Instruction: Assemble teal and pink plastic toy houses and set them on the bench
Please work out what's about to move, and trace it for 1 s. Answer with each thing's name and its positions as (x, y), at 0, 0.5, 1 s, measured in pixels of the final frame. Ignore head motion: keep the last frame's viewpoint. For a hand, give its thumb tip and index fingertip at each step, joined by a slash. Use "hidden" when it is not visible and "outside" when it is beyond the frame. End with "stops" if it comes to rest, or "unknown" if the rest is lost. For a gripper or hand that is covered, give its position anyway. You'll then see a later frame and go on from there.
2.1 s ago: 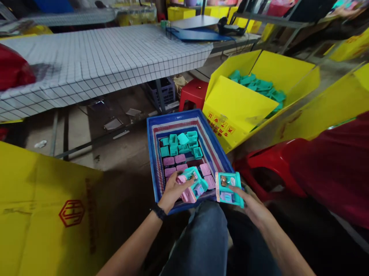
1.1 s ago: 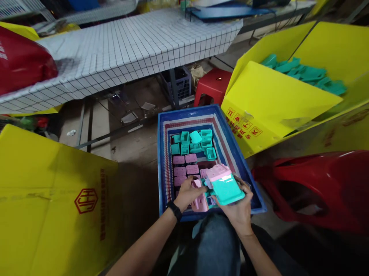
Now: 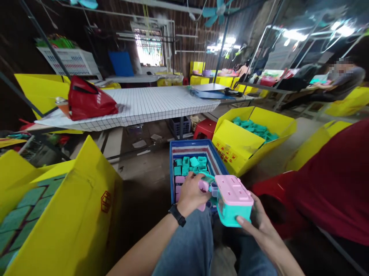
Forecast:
teal and pink toy house: (205, 192) (205, 207) (202, 212)
teal and pink toy house: (233, 200) (238, 211) (243, 223)
left hand: (209, 195)/(206, 178) (211, 208)/(206, 193) (212, 215)/(204, 190)
right hand: (238, 216)/(243, 192) (246, 224)/(244, 196) (262, 213)/(238, 206)

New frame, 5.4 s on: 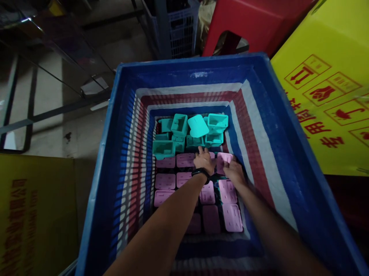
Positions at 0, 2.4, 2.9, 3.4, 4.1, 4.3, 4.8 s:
teal and pink toy house: (225, 163) (216, 157) stops

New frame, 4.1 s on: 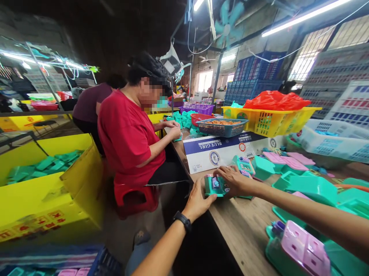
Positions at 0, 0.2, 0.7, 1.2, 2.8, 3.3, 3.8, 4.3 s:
teal and pink toy house: (214, 186) (216, 190) (226, 199) (208, 192) (181, 217) (163, 229) outside outside
teal and pink toy house: (246, 182) (245, 182) (243, 182) (246, 191) (235, 207) (228, 209) (129, 255) outside
left hand: (215, 198)/(205, 176) (220, 202)/(210, 178) (221, 219)/(217, 186) (214, 207)/(199, 184) (194, 229)/(176, 201) (177, 240)/(160, 212) outside/(69, 268) outside
right hand: (226, 195)/(215, 178) (229, 197)/(216, 182) (248, 187)/(233, 171) (245, 203)/(243, 178) (240, 210)/(235, 184) (230, 206)/(229, 187) (126, 236)/(141, 237) outside

